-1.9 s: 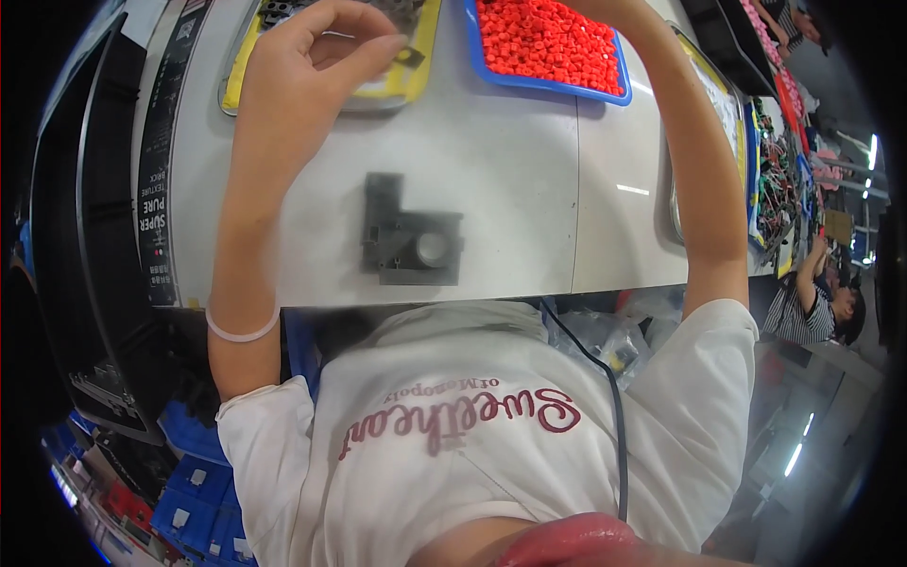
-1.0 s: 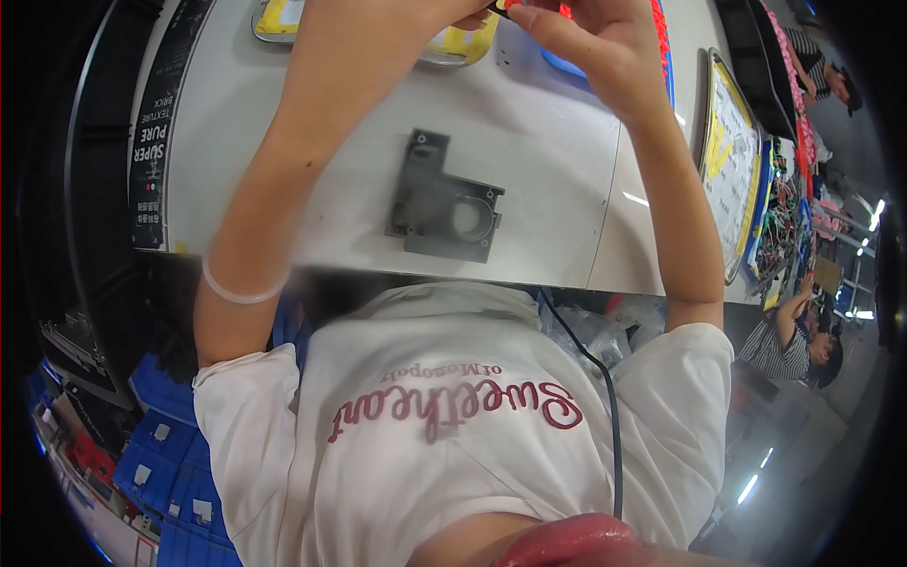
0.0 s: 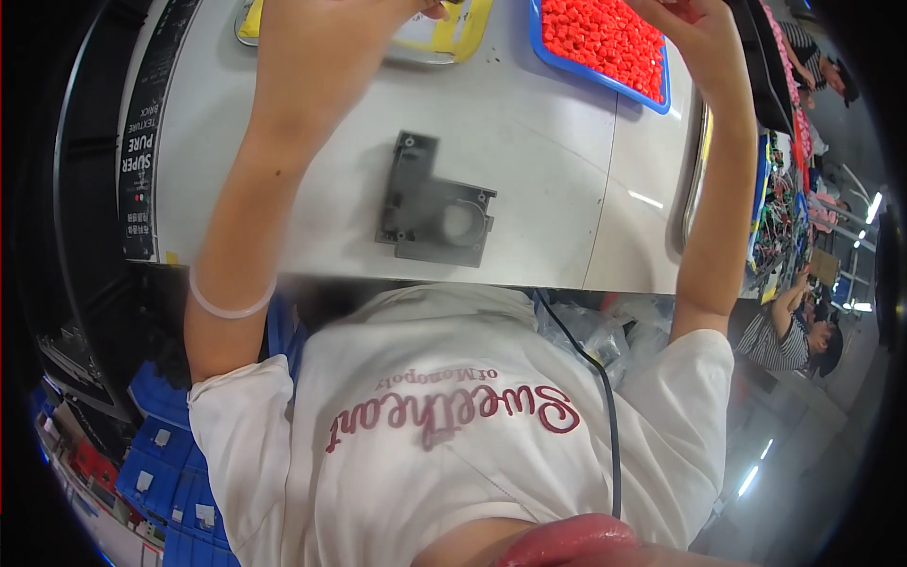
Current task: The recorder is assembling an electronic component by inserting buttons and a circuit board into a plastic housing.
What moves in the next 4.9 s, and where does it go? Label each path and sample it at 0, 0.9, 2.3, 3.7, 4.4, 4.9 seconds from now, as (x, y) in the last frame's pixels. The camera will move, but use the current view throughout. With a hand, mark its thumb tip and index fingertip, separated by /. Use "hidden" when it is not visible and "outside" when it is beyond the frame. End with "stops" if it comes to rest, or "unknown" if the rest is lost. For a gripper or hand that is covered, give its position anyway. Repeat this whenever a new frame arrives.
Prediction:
small black button holder: hidden hidden hidden outside outside (201, 38)
red button: hidden hidden hidden outside outside (188, 43)
red button: hidden hidden hidden outside outside (214, 30)
blue tray of wired circuit parts: (774, 213) (774, 213) (774, 213) (770, 204) (783, 220) (521, 20)
left hand: outside outside outside outside outside (179, 52)/(184, 20)
right hand: outside (610, 18)/(618, 14) outside (752, 244)/(746, 242) (748, 321)/(751, 308) (650, 169)/(662, 166)

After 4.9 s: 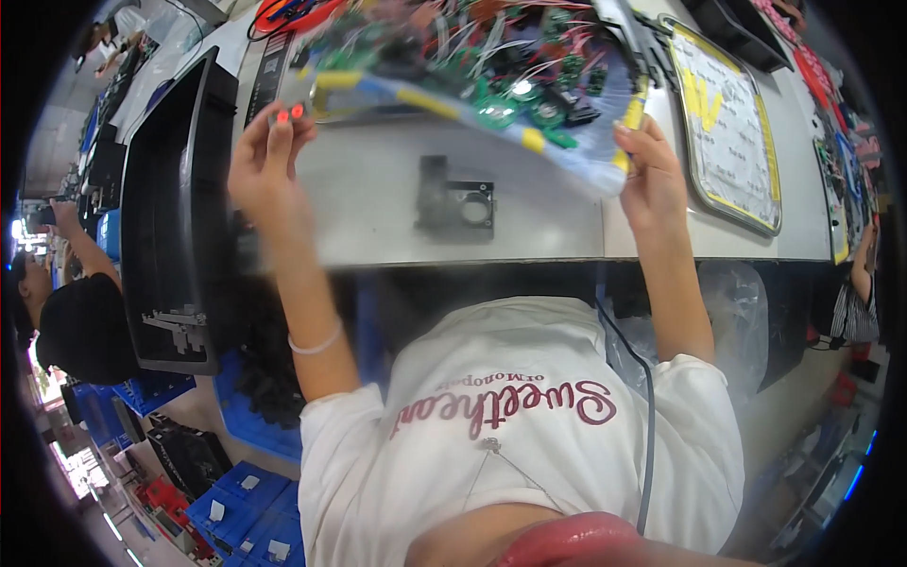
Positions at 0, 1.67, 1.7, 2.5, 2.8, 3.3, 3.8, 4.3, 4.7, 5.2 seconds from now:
black plastic housing with round hole: (453, 203) (453, 203) (453, 203) (453, 203) (453, 203) (453, 203) (453, 203) (453, 203) (453, 203) (468, 218)
small black button holder: (289, 115) (280, 188) (278, 193) (301, 178) (304, 174) (308, 177) (298, 187) (400, 199) (468, 226) (500, 194)
red button: (282, 118) (275, 191) (273, 195) (294, 182) (296, 177) (301, 179) (293, 190) (392, 199) (464, 226) (497, 193)
red button: (296, 111) (283, 185) (281, 191) (307, 177) (307, 173) (313, 175) (304, 186) (411, 198) hidden hidden
blue tray of wired circuit parts: (482, 64) (417, 92) (417, 92) (431, 79) (426, 79) (688, 110) (733, 157) (688, 168) stops
left hand: (278, 121)/(275, 105) (272, 196)/(273, 179) (270, 200)/(270, 183) (289, 184)/(289, 167) (292, 182)/(290, 166) (299, 183)/(295, 167) (290, 194)/(287, 178) (388, 210)/(388, 179) (470, 239)/(452, 205) (492, 217)/(435, 150)
right hand: (618, 130)/(628, 123) (697, 120)/(689, 112) (661, 111)/(645, 110) (550, 114)/(550, 124) (549, 110)/(549, 108) (749, 180)/(749, 160) (762, 266)/(766, 262) (671, 224)/(664, 214) (470, 204)/(480, 192) (512, 193)/(509, 178)

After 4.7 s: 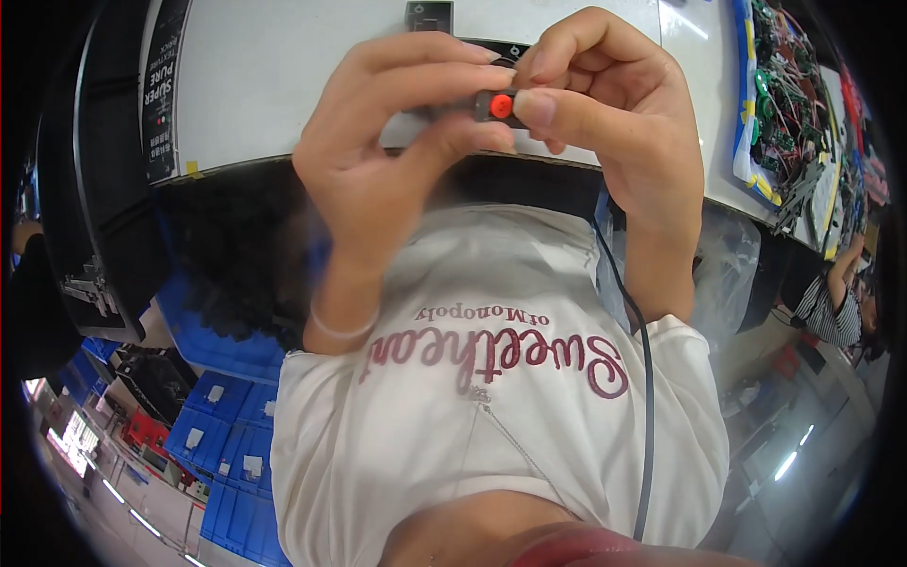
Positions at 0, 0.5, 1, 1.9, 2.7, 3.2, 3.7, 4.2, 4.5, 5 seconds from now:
black plastic housing with round hole: (461, 50) (485, 92) (456, 85) (488, 152) (520, 160) (510, 168) (497, 169) (511, 191) (513, 175) (516, 125)
small black button holder: (507, 106) (537, 67) (572, 120) (660, 135) (558, 158) (543, 148) (555, 149) (537, 163) (548, 141) (555, 123)
red button: (500, 105) (532, 64) (570, 118) (660, 135) (553, 158) (537, 147) (544, 143) (546, 136) (547, 131) (550, 121)
red button: hidden hidden hidden hidden hidden hidden (567, 155) (565, 145) (563, 139) (560, 126)
left hand: (499, 127)/(484, 67) (531, 96)/outside (411, 71)/(344, 97) (340, 52)/outside (375, 86)/outside (389, 78)/outside (392, 125)/outside (386, 185)/(465, 30) (351, 161)/outside (407, 136)/(426, 3)
right hand: (531, 71)/(539, 55) (557, 68)/(554, 48) (586, 124)/(589, 90) (671, 152)/(663, 113) (573, 171)/(581, 150) (573, 146)/(562, 135) (558, 166)/(572, 123) (570, 181)/(564, 152) (557, 165)/(557, 141) (582, 171)/(593, 149)

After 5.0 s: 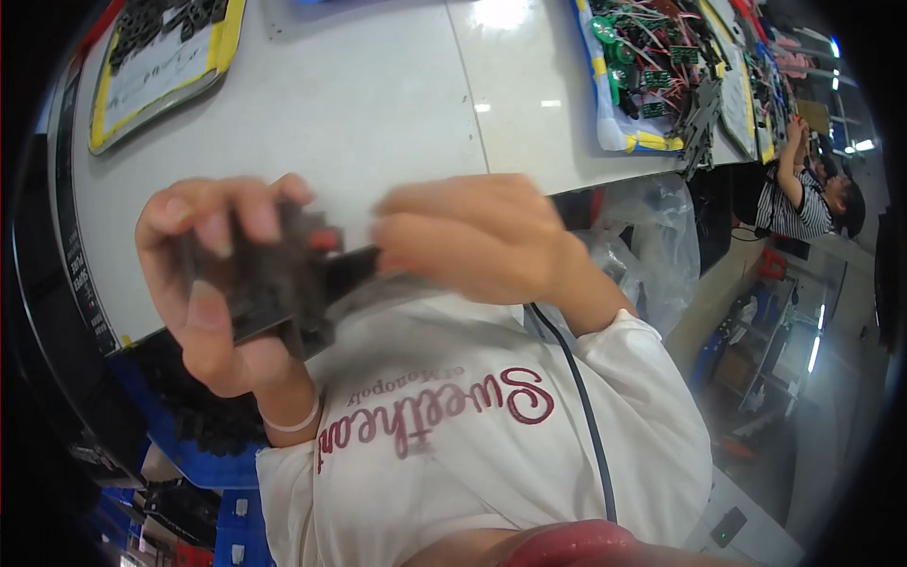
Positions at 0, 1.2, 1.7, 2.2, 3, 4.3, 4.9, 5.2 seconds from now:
black plastic housing with round hole: (269, 279) (192, 306) (190, 335) (201, 344) (215, 331) (240, 369) (211, 357) (199, 359)
small black button holder: (323, 238) (229, 269) (224, 301) (234, 318) (251, 313) (275, 374) (242, 350) (220, 340)
red button: (317, 240) (226, 269) (220, 302) (230, 320) (246, 315) (270, 373) (238, 351) (216, 342)
red button: (330, 238) (234, 270) (228, 300) (237, 317) (253, 312) (279, 375) (244, 349) (222, 338)
gray plastic arm with wired circuit board and speaker: hidden hidden hidden outside (364, 98) (197, 282) (197, 282) (228, 241)
left hand: (205, 326)/(171, 207) (136, 326)/(129, 250) (139, 351)/(125, 277) (145, 363)/(130, 289) (155, 347)/(149, 265) (169, 350)/(190, 264) (144, 348)/(149, 276) (138, 369)/(126, 298)

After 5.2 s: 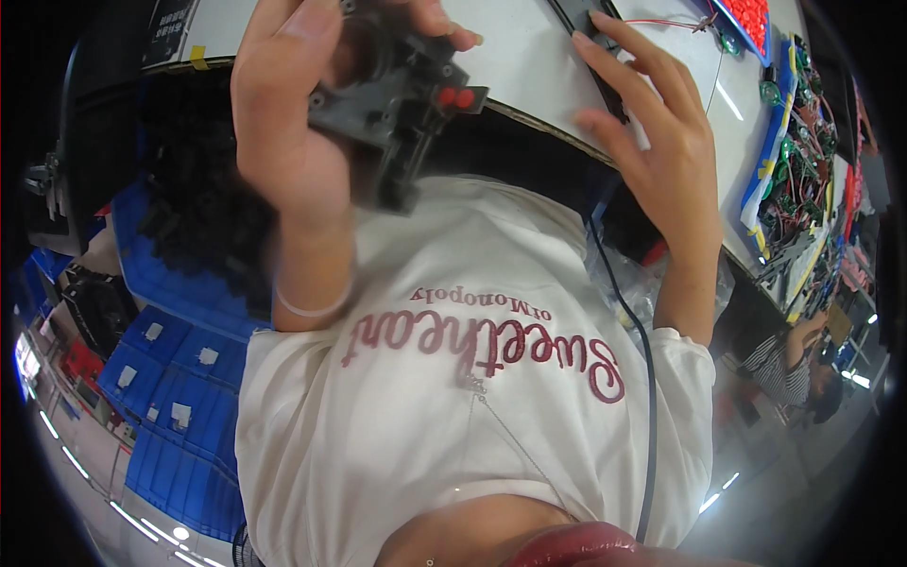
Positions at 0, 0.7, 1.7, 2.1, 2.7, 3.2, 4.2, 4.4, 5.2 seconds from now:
black plastic housing with round hole: (385, 96) (461, 174) (534, 233) (494, 248) (479, 227) (512, 211) (534, 219) (531, 205) (502, 249)
small black button holder: (458, 98) (520, 195) (535, 169) (484, 200) hidden hidden hidden hidden hidden
red button: (448, 96) (512, 191) (535, 182) (487, 209) hidden hidden hidden hidden hidden
red button: (465, 98) (524, 197) (535, 163) (482, 195) hidden hidden hidden hidden hidden
gray plastic arm with wired circuit board and speaker: (595, 35) (662, 123) (645, 113) (645, 113) (645, 113) (719, 154) (654, 264) (641, 263) (537, 338)
left hand: (262, 41)/outside (298, 98)/(489, 53) (375, 123)/(511, 168) (439, 136)/(561, 192) (438, 155)/(524, 144) (499, 130)/(569, 127) (444, 117)/(585, 53) (484, 85)/(547, 73) (502, 173)/(557, 181)
right hand: (585, 109)/(579, 41) (688, 147)/(695, 137) (622, 240)/(595, 177) (569, 234)/(541, 177) (630, 183)/(657, 140) (726, 187)/(731, 149) (608, 255)/(645, 240) (592, 249)/(612, 239) (595, 218)/(576, 201)

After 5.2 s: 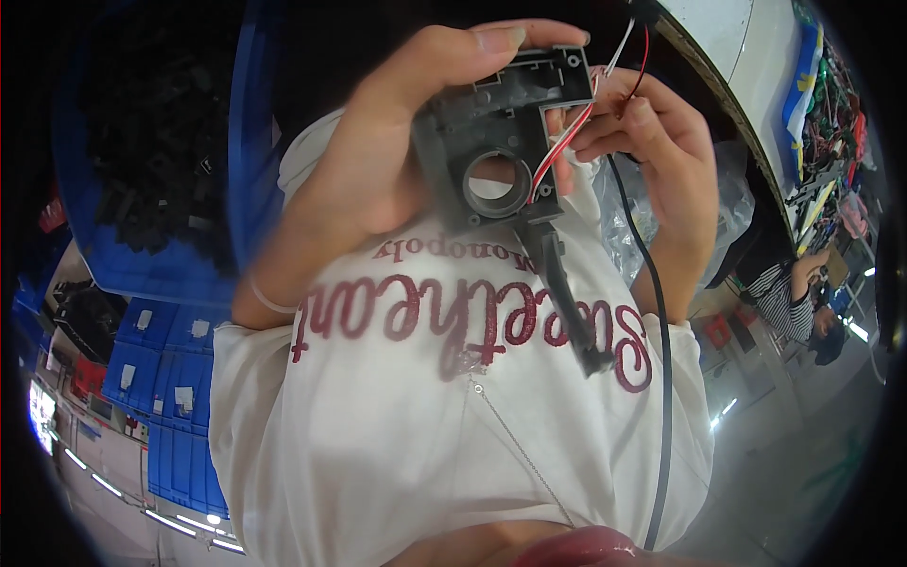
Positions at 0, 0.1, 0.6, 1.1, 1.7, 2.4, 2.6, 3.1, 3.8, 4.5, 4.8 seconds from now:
black plastic housing with round hole: (493, 137) (501, 141) (518, 167) (522, 161) (548, 158) (557, 154) (558, 150) (551, 134) (541, 140) (548, 158) (538, 169)
gray plastic arm with wired circuit board and speaker: (553, 269) (549, 263) (562, 281) (556, 285) (563, 290) (557, 282) (565, 276) (525, 260) (499, 253) (515, 249) (523, 251)
left hand: (485, 7)/(567, 45) (496, 24)/(566, 65) (549, 60)/(582, 105) (553, 150)/(585, 122) (592, 184)/(594, 136) (594, 178)/(588, 121) (583, 172)/(590, 105) (567, 116)/(581, 84) (559, 136)/(573, 118) (578, 153)/(583, 139) (567, 163)/(561, 150)
right hand: (625, 99)/(592, 80) (611, 91)/(585, 61) (573, 91)/(578, 61) (585, 64)/(600, 67) (591, 63)/(611, 45) (600, 100)/(618, 86) (611, 96)/(623, 86) (617, 98)/(617, 62) (603, 121)/(606, 79) (615, 144)/(617, 115) (601, 154)/(598, 131)

